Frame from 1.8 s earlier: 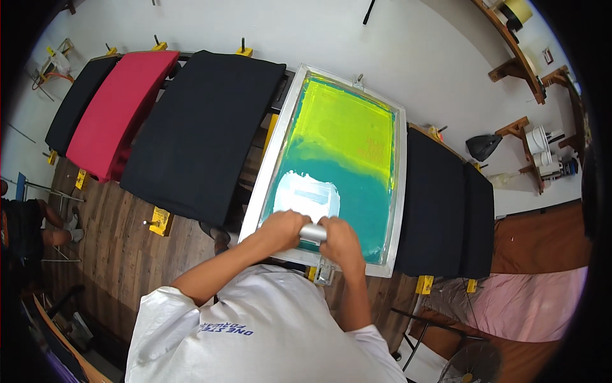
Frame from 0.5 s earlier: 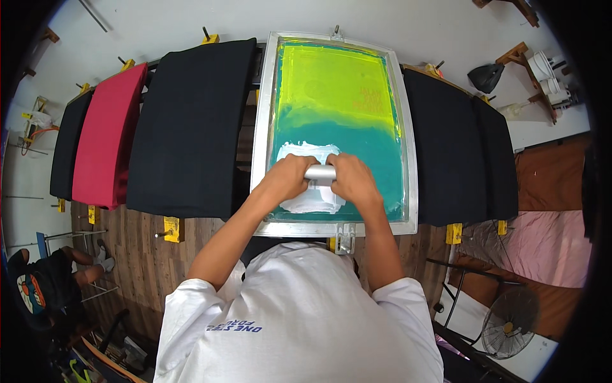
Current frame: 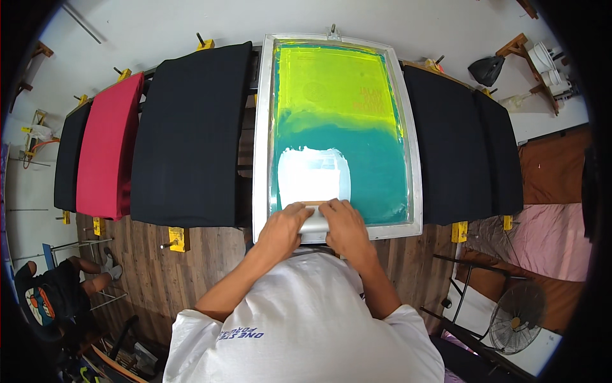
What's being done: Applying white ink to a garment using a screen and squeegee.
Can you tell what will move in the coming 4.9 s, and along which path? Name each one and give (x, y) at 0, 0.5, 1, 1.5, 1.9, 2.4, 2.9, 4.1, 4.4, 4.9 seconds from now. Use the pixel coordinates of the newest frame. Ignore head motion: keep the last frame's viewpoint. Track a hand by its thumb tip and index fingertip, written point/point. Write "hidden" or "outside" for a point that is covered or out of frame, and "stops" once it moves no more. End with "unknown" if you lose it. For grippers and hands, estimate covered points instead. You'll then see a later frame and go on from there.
squeegee with aluminium handle: (315, 221) (331, 174) (324, 198) (316, 225) (312, 170) (311, 216) (309, 192) (320, 212) (326, 212) (322, 167)
left hand: (294, 230)/(310, 209) (311, 178)/(322, 169) (303, 201)/(314, 193) (296, 236)/(312, 215) (297, 179)/(310, 164) (292, 223)/(309, 201) (288, 200)/(305, 180) (302, 223)/(312, 205) (303, 220)/(318, 202) (301, 174)/(309, 165)
right hand: (334, 227)/(324, 210) (345, 179)/(339, 168) (339, 203)/(332, 192) (334, 235)/(325, 217) (331, 175)/(325, 165) (330, 216)/(321, 204) (323, 191)/(315, 182) (336, 224)/(325, 204) (341, 216)/(328, 199) (335, 171)/(325, 159)

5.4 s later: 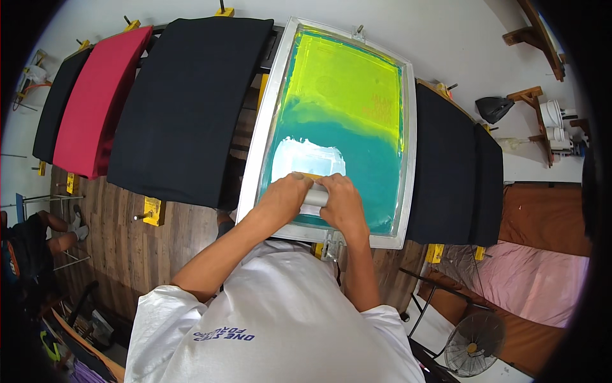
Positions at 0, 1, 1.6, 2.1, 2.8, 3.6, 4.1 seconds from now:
squeegee with aluminium handle: (315, 193) (307, 209) (302, 211) (305, 180) (300, 226) (309, 158) (310, 155)
left hand: (292, 196)/(307, 182) (283, 219)/(305, 198) (277, 220)/(300, 197) (284, 188)/(304, 171) (275, 238)/(297, 214) (291, 164)/(302, 156) (289, 161)/(300, 153)
right hand: (329, 204)/(320, 182) (321, 224)/(313, 199) (318, 222)/(313, 202) (324, 188)/(316, 173) (313, 239)/(308, 219) (332, 169)/(319, 156) (332, 168)/(319, 155)

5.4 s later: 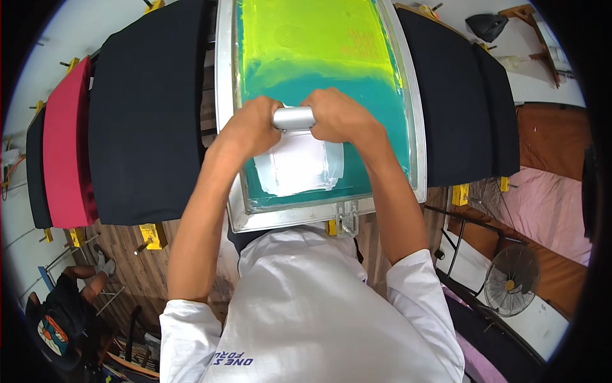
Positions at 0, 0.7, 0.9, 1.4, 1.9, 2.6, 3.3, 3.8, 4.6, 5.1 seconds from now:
squeegee with aluminium handle: (294, 118) (282, 116) (281, 119) (299, 189) (303, 205) (298, 161) (301, 156) (304, 199) (303, 167) (309, 209)
left hand: (273, 132)/(279, 121) (271, 136)/(272, 121) (270, 138)/(272, 123) (271, 207)/(293, 173) (276, 228)/(296, 193) (271, 175)/(288, 149) (274, 180)/(294, 147) (275, 216)/(296, 184) (274, 185)/(294, 153) (282, 222)/(302, 192)
right hand: (325, 125)/(303, 117) (316, 128)/(297, 114) (316, 130)/(295, 115) (321, 191)/(307, 172) (321, 207)/(309, 192) (321, 162)/(306, 148) (328, 166)/(309, 148) (328, 204)/(311, 184) (329, 173)/(310, 154) (334, 220)/(317, 193)

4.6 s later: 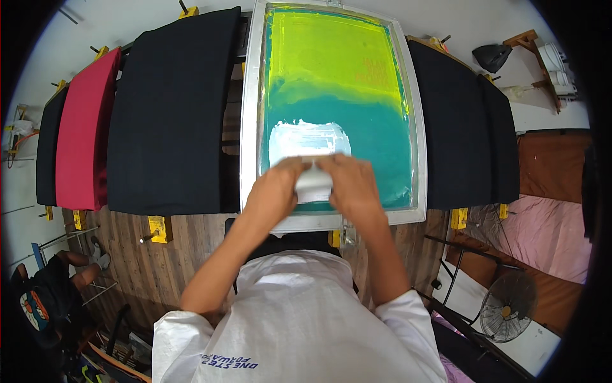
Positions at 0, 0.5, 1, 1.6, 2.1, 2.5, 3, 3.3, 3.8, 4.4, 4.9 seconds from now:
squeegee with aluminium handle: (314, 178) (316, 217) (309, 170) (314, 181) (312, 168) (315, 219) (316, 150) (315, 170) (314, 214) (311, 170) (315, 200)
left hand: (286, 192)/(307, 164) (289, 228)/(310, 201) (283, 183)/(303, 159) (287, 192)/(307, 168) (285, 179)/(305, 155) (288, 233)/(308, 204) (289, 157)/(305, 142) (288, 178)/(307, 159) (290, 221)/(306, 200) (291, 178)/(307, 161) (291, 211)/(309, 186)
right hand: (337, 185)/(321, 167) (339, 230)/(324, 203) (331, 176)/(317, 163) (340, 185)/(321, 167) (333, 176)/(317, 156) (337, 231)/(321, 203) (335, 154)/(320, 142) (336, 177)/(322, 161) (333, 228)/(321, 204) (332, 177)/(320, 162) (335, 202)/(323, 186)

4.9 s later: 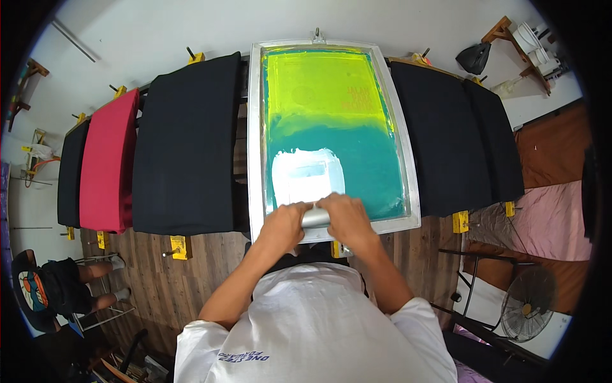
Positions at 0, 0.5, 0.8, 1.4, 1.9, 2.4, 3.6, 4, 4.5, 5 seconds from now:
squeegee with aluminium handle: (315, 216) (301, 158) (305, 161) (309, 169) (314, 183) (318, 201) (316, 227) stops
left hand: (294, 226)/(308, 205) (287, 166)/(294, 155) (287, 169)/(297, 156) (290, 178)/(301, 165) (294, 192)/(304, 178) (299, 207)/(309, 195) (255, 220)/(251, 226) (253, 206)/(255, 216) (252, 202)/(255, 216) (252, 200)/(256, 217)
right hand: (333, 217)/(321, 203) (321, 164)/(312, 158) (322, 167)/(312, 160) (328, 174)/(315, 166) (331, 189)/(319, 179) (336, 204)/(324, 193) (412, 203)/(418, 204) (414, 196)/(414, 204) (414, 193)/(413, 202) (418, 188)/(415, 199)

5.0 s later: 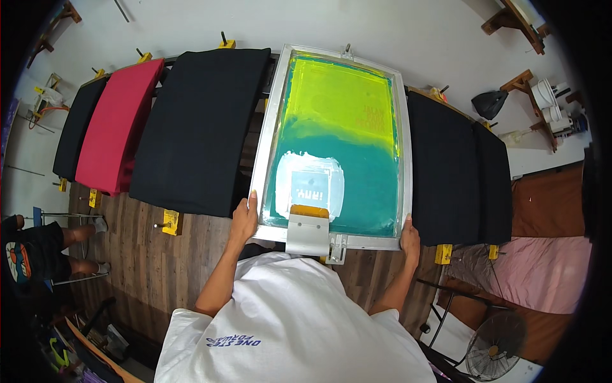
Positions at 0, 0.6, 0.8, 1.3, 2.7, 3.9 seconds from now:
squeegee with aluminium handle: (308, 232) (309, 232) (310, 233) (230, 221) (151, 198) (157, 199)
aluminium-framed green and yellow printing screen: (338, 146) (337, 142) (338, 140) (270, 121) (188, 121) (196, 126)
left hand: (253, 192)/(252, 209) (251, 194)/(255, 207) (248, 195)/(254, 208) (176, 182)/(188, 195) (123, 167)/(136, 179) (129, 170)/(142, 178)
right hand: (410, 215)/(405, 225) (414, 217)/(406, 226) (418, 219)/(409, 229) (378, 210)/(370, 226) (282, 197)/(281, 216) (279, 197)/(282, 207)

